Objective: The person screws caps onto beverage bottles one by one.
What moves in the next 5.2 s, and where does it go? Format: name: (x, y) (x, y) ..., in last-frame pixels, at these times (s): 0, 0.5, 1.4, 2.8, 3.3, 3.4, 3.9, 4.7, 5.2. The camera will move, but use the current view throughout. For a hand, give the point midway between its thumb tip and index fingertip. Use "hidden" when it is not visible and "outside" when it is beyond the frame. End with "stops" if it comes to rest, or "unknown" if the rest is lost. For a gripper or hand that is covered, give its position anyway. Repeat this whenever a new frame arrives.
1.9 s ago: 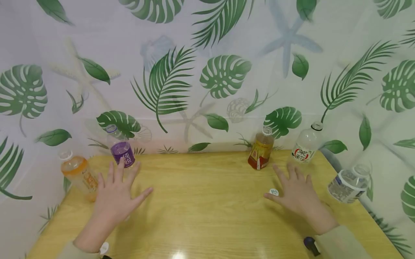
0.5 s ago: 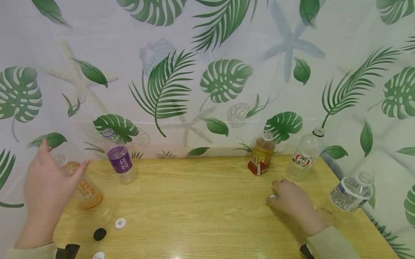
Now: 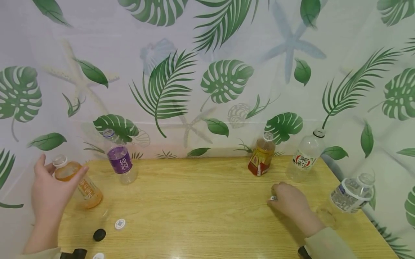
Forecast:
orange drink bottle: (79, 184) (78, 184) (79, 185) (116, 168) (149, 164) (154, 165) (182, 171) (201, 183) (210, 188)
left hand: (82, 158) (87, 165) (94, 171) (134, 153) (163, 151) (168, 152) (194, 157) (213, 171) (221, 176)

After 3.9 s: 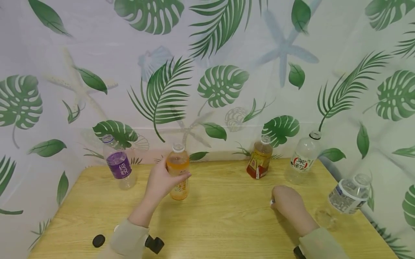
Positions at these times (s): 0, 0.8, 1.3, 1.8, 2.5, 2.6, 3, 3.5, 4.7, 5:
orange drink bottle: (178, 173) (198, 185) (207, 190) stops
white bottle cap with blue-green print: (273, 202) (273, 202) (273, 203) (272, 202) (273, 200) (271, 198) (263, 184) (250, 170) (220, 157) (213, 161)
left hand: (192, 160) (211, 174) (219, 179) (221, 181) stops
right hand: (274, 198) (274, 199) (274, 198) (275, 198) (275, 196) (275, 194) (266, 184) (254, 168) (226, 156) (219, 159)

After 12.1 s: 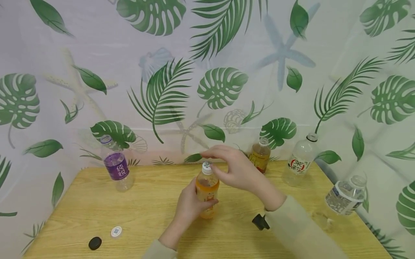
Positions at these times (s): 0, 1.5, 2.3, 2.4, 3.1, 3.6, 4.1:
right hand: (212, 158) (211, 164) (211, 166) (211, 166) (217, 168) (218, 181) (217, 184)

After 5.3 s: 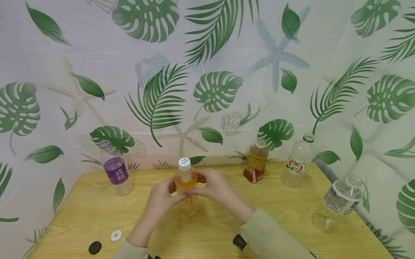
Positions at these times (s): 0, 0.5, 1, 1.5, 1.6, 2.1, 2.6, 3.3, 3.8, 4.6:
orange drink bottle: (187, 188) (170, 185) (161, 186) stops
white bottle cap with blue-green print: (184, 163) (165, 160) (156, 161) (152, 162) stops
left hand: (195, 182) (180, 180) (172, 182) (169, 183) (169, 183) (169, 184) (169, 184) (170, 184) (154, 184) (123, 149)
right hand: (195, 178) (181, 178) (172, 179) (170, 180) (171, 181) (171, 181) (171, 181) (173, 181) (195, 180) (248, 182)

